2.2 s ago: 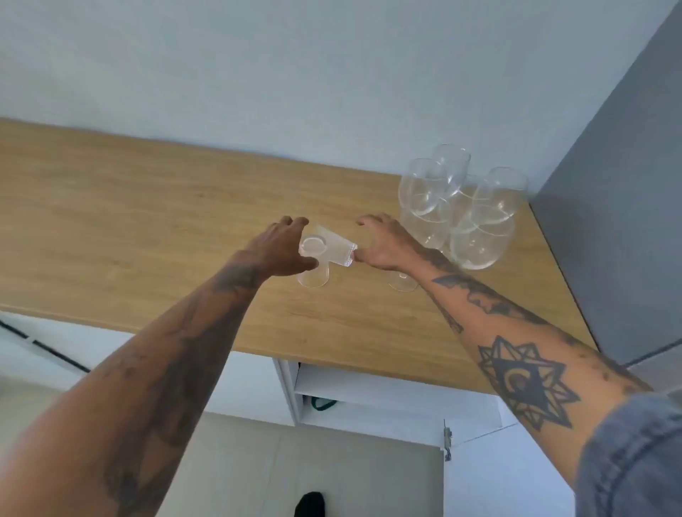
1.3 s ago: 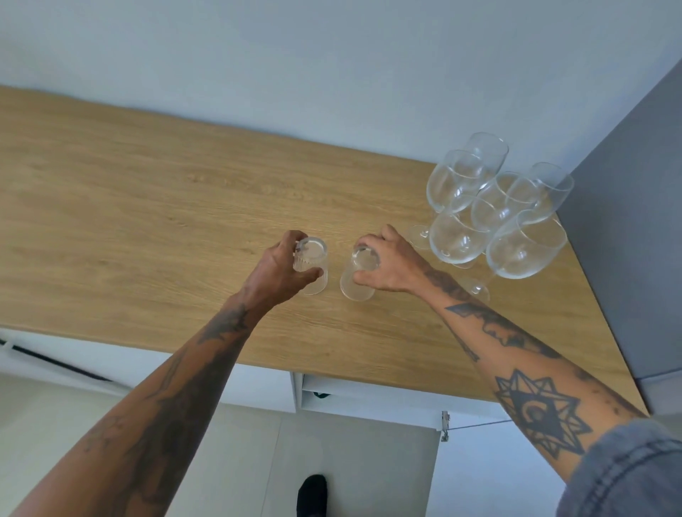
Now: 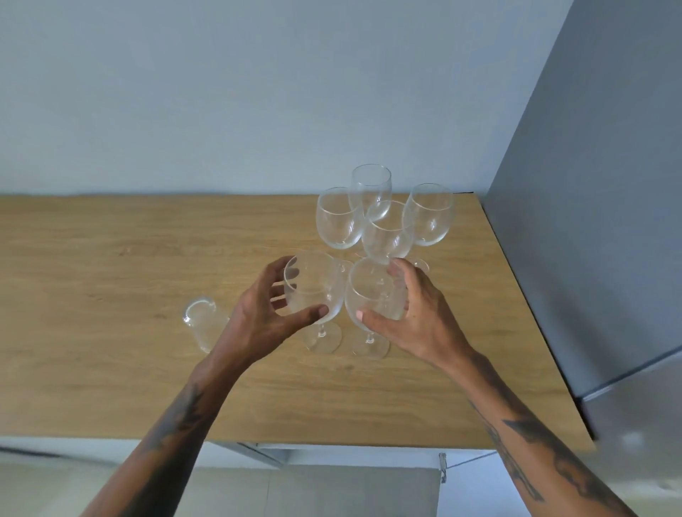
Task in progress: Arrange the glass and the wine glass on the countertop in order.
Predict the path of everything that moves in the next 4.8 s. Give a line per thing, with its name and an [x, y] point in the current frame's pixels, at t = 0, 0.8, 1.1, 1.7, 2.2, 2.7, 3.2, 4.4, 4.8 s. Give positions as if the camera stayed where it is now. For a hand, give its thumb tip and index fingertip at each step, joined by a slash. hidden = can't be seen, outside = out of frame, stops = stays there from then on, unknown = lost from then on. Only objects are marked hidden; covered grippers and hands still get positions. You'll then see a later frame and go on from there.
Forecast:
clear wine glass: [340, 222] [342, 223] [363, 237] [420, 264] [437, 301] stops
clear wine glass: [388, 235] [388, 239] [414, 256] [480, 273] [471, 252] [426, 253] [384, 247] [321, 252] [322, 252]
clear wine glass: [428, 217] [428, 217] [428, 217] [428, 217] [428, 217] [428, 217] [421, 217] [375, 251] [374, 251]
left hand: [326, 313]/[297, 256] [354, 224]/[328, 182] [374, 240]/[356, 198] [435, 266]/[422, 219] [456, 316]/[443, 257] [376, 237]/[362, 218] [384, 249]/[379, 238] [301, 250]/[312, 246] [295, 245]/[313, 249]
right hand: [358, 314]/[391, 254] [396, 247]/[396, 237] [431, 265]/[432, 262] [497, 279]/[499, 279] [483, 257]/[487, 256] [440, 256]/[443, 252] [427, 220]/[413, 196] [408, 240]/[384, 220] [383, 197]/[378, 195]

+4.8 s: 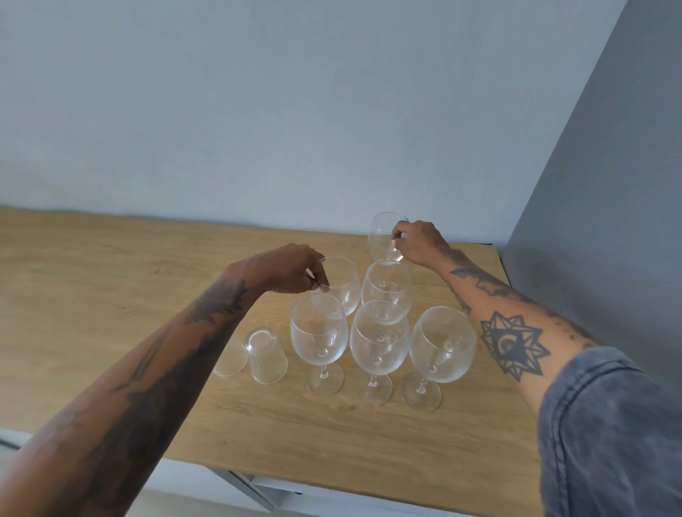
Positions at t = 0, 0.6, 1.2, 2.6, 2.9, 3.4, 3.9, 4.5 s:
ribbed glass tumbler: [231, 359] [231, 359] [231, 359] [192, 364] [172, 387] outside outside [195, 419]
ribbed glass tumbler: [265, 356] [265, 356] [265, 356] [247, 369] [242, 380] outside outside [260, 418]
clear wine glass: [388, 240] [438, 298] stops
left hand: [312, 281]/[329, 286] [312, 281]/[330, 287] [272, 271]/[286, 262] [221, 372]/[218, 340] [207, 386]/[202, 349] outside/[208, 469] outside [221, 419]/[210, 384]
right hand: [400, 243]/[395, 240] [465, 307]/[463, 305] [442, 265]/[435, 239] [255, 381]/[261, 345] [249, 388]/[258, 348] [303, 501]/[313, 431] outside [264, 427]/[268, 386]

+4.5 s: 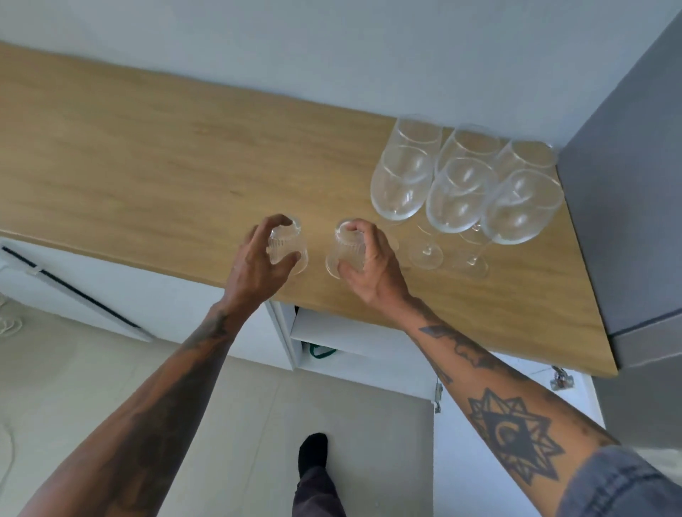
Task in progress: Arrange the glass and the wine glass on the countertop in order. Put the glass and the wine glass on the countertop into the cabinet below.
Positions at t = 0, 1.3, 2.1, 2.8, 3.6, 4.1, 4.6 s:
ribbed glass tumbler: [287, 245] [273, 215] stops
ribbed glass tumbler: [347, 249] [331, 223] stops
small white cup: [398, 306] [398, 306] [398, 306] [407, 295] [455, 297] [462, 294] [486, 300]
left hand: [299, 257]/[290, 223] [318, 323]/[317, 299] [398, 330]/[398, 307] [422, 311]/[420, 303] [461, 316]/[471, 305] [451, 295]/[451, 288] [485, 305]/[479, 299]
right hand: [341, 265]/[347, 229] [413, 370]/[424, 336] [479, 379]/[494, 365] [472, 366]/[483, 358] stops

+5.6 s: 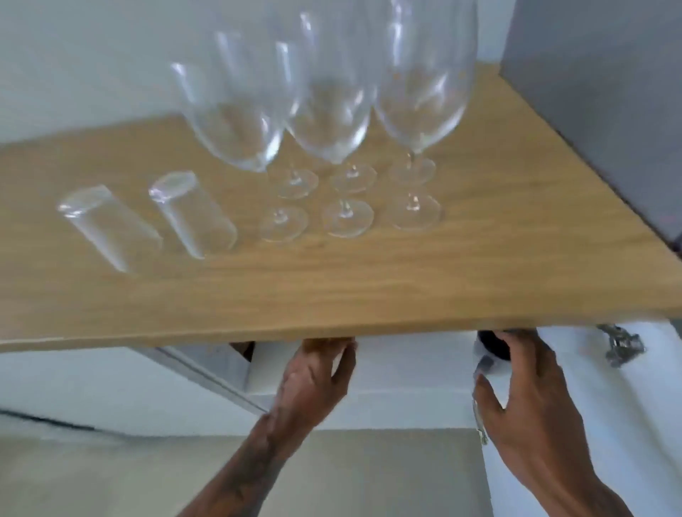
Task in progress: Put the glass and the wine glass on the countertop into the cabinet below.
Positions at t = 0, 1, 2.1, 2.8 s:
ribbed glass tumbler: [112, 229] [79, 229] [283, 333] [277, 320]
ribbed glass tumbler: [194, 215] [178, 211] [332, 329] [311, 317]
left hand: [348, 341]/[346, 329] [122, 241]/[59, 196] [299, 344]/[271, 322] [283, 351]/[259, 329]
right hand: [480, 385]/[496, 331] [154, 233]/[174, 173] [324, 347]/[336, 313] [310, 341]/[329, 307]

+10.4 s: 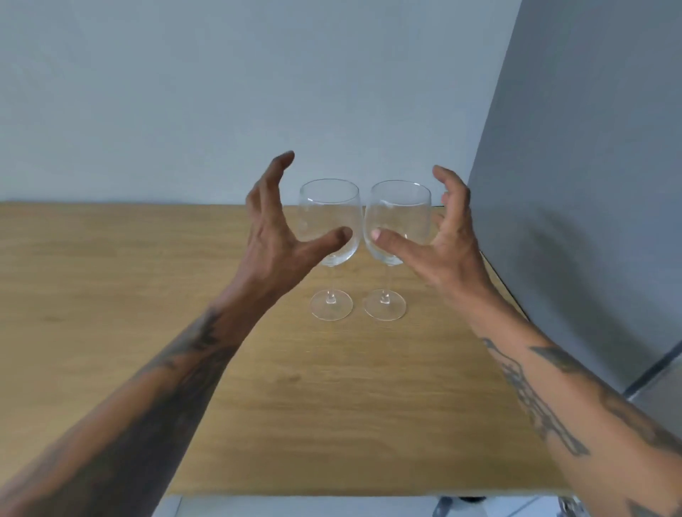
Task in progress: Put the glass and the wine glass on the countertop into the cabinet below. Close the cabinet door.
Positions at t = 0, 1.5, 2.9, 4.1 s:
clear wine glass: [329, 228] hidden [330, 486] [330, 486]
clear wine glass: [397, 228] hidden outside outside

